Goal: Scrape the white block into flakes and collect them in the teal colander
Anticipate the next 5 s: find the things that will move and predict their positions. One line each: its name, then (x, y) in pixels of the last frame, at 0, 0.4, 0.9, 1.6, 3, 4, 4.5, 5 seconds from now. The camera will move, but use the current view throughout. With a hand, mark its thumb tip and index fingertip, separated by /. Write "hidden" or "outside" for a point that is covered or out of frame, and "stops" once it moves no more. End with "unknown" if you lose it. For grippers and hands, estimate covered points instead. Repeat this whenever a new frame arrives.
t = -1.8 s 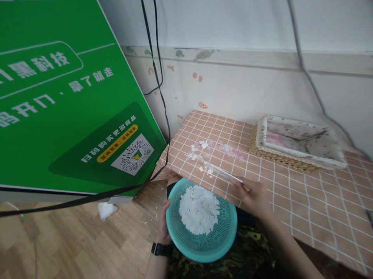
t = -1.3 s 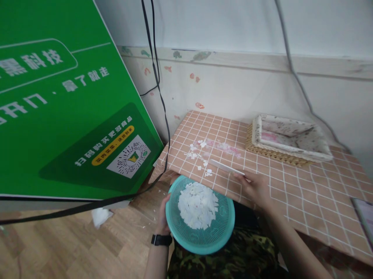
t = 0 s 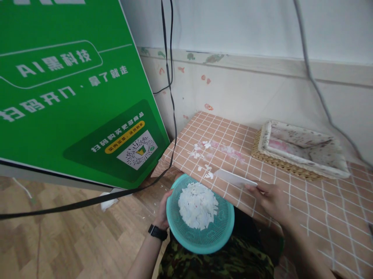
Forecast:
teal plastic colander: (200, 214) (198, 213) (194, 210) stops
flat white rectangular scraper: (236, 179) (223, 180) (219, 178) (214, 175) (220, 150) (216, 150) (214, 151) (216, 153)
left hand: (173, 192)/(178, 193) (171, 190)/(175, 190) (168, 189)/(172, 189) stops
right hand: (248, 185)/(251, 195) (233, 189)/(236, 198) unknown

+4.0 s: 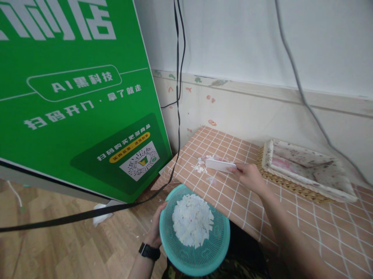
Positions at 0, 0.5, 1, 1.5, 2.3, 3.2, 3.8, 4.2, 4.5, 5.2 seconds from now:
flat white rectangular scraper: (221, 165) (219, 166) (221, 168) (225, 171) (218, 192) (213, 194) (247, 180) (227, 161) (222, 159) (236, 160)
right hand: (231, 169)/(233, 174) (227, 169)/(232, 177) (230, 170)/(236, 177) (234, 174)/(238, 181) (231, 211)/(224, 197) (227, 210)/(219, 198) (253, 195)/(254, 201) (229, 169)/(227, 175) (224, 165)/(222, 172) (238, 165)/(236, 171)

